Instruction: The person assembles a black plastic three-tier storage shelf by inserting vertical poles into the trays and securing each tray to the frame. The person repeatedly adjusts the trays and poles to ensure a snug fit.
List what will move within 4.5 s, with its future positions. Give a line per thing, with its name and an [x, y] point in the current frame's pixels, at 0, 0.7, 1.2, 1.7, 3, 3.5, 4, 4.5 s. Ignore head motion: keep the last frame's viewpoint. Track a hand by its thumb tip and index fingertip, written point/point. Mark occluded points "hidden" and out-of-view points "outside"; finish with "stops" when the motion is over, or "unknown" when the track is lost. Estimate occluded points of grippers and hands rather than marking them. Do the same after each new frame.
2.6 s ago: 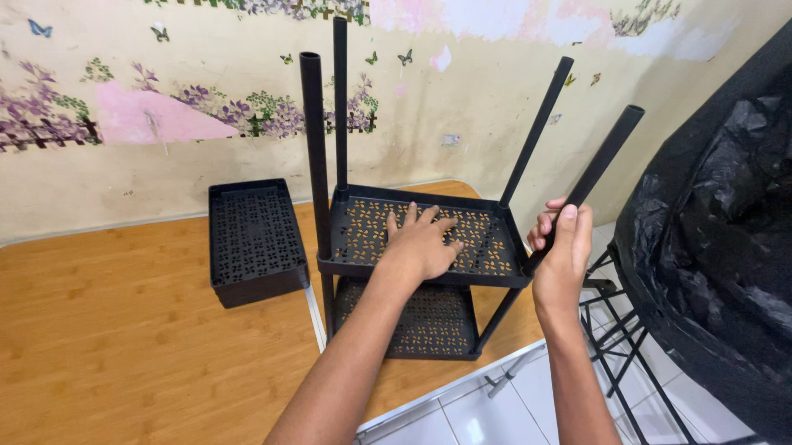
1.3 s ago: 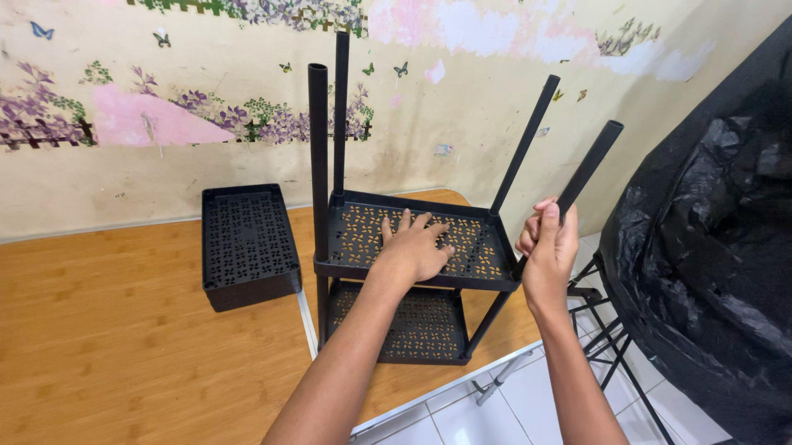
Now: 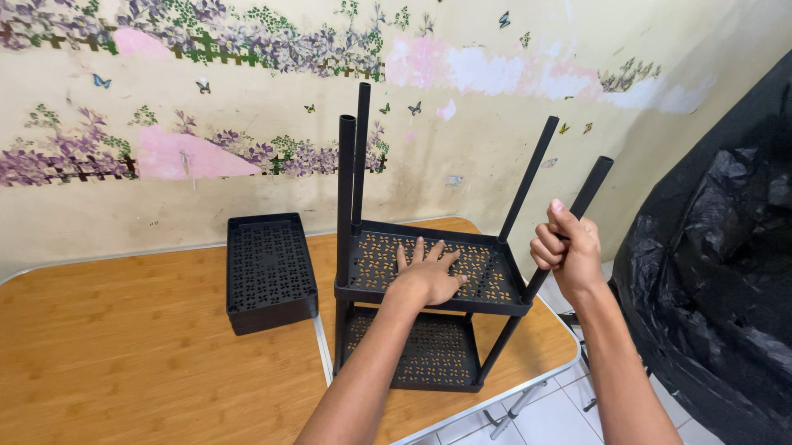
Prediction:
right hand: [560, 200]/[574, 238] [598, 167]/[576, 191] [619, 160]/[587, 195] [565, 227]/[544, 224] [546, 229]/[539, 271] [550, 230]/[550, 266] [552, 205]/[547, 228] [548, 206]/[567, 245]

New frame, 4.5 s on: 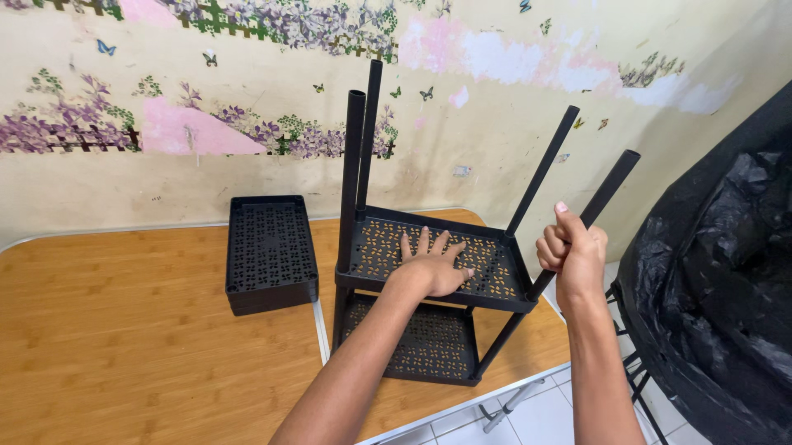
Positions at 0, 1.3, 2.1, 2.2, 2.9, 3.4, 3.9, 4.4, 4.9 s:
right hand: [564, 203]/[582, 245] [538, 247]/[536, 282] [596, 194]/[617, 190] [603, 185]/[614, 186] [623, 182]/[593, 196] [618, 180]/[592, 186] [640, 134]/[609, 185] [610, 146]/[625, 191] [603, 171]/[591, 193]

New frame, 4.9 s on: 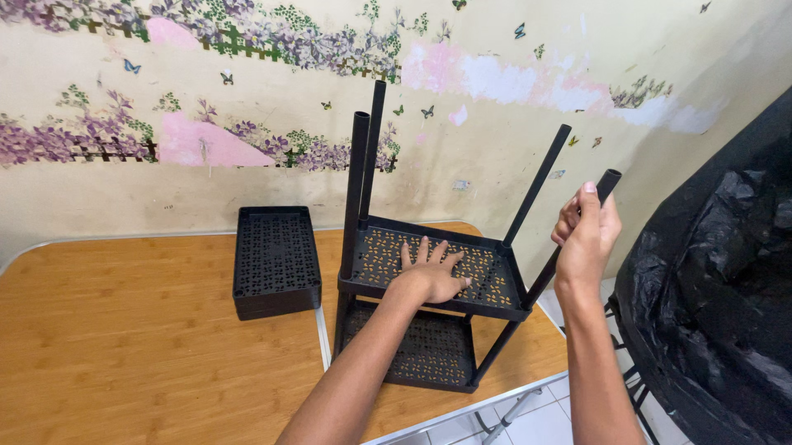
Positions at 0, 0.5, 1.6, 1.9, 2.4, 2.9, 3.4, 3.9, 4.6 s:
right hand: [591, 185]/[580, 205] [602, 163]/[580, 193] [590, 191]/[577, 192] [569, 215]/[553, 239] [577, 214]/[559, 245] [578, 218]/[559, 244] [559, 236]/[543, 243] [548, 224]/[548, 268] [541, 234]/[562, 265]

